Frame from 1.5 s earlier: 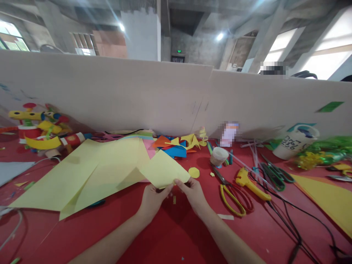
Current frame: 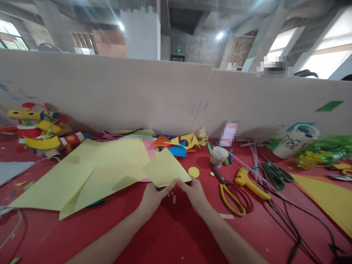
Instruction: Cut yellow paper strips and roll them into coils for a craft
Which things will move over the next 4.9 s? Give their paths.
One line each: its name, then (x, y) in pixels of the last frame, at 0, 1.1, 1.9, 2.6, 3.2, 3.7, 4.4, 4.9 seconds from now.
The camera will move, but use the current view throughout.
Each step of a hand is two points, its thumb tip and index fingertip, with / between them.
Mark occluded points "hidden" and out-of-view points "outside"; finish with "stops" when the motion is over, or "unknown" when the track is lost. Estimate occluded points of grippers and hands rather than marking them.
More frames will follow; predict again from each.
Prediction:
small pale yellow paper piece: (167, 169) (167, 169) (169, 167) (173, 167) stops
left hand: (174, 185)/(173, 188) (173, 183)/(173, 186) (171, 182)/(172, 185) (168, 178)/(169, 183) (166, 177)/(166, 182) (167, 178)/(168, 179) (167, 178)/(168, 181) (166, 177)/(166, 181)
right hand: (176, 179)/(176, 181) (177, 179)/(180, 186) (176, 180)/(178, 187) (172, 183)/(175, 190) (169, 188)/(171, 197) (172, 184)/(173, 194) (171, 184)/(174, 197) (170, 186)/(172, 197)

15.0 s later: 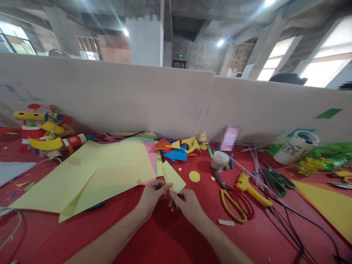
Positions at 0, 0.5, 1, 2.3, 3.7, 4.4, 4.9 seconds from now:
left hand: (172, 184)/(168, 192) (171, 184)/(171, 188) (172, 184)/(169, 189) (171, 184)/(171, 186) (171, 183)/(168, 191) stops
right hand: (169, 190)/(170, 204) (171, 189)/(170, 197) (169, 191)/(170, 202) (172, 189)/(173, 203) (170, 190)/(173, 199) stops

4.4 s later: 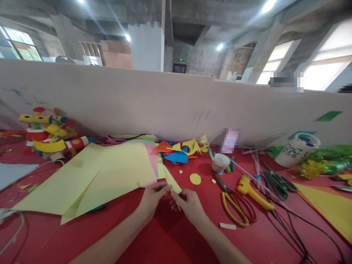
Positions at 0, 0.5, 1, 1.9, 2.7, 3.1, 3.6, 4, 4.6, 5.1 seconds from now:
small pale yellow paper piece: (172, 183) (172, 184) (172, 184) (172, 186) (172, 189) (172, 189) (172, 192) (170, 192) (174, 193) (174, 192)
left hand: (172, 186)/(171, 192) (172, 187)/(172, 192) (172, 186)/(172, 192) (173, 187)/(171, 194) (172, 186)/(171, 192) (172, 187)/(171, 195) (164, 176)/(163, 176) (156, 170)/(156, 168) (169, 182)/(168, 182) (169, 182)/(171, 184)
right hand: (171, 192)/(173, 200) (172, 192)/(171, 202) (172, 192)/(174, 200) (171, 192)/(173, 200) (171, 193)/(172, 202) (171, 193)/(171, 202) (170, 194)/(172, 208) (170, 195)/(171, 208) (171, 194)/(172, 206) (172, 192)/(174, 206)

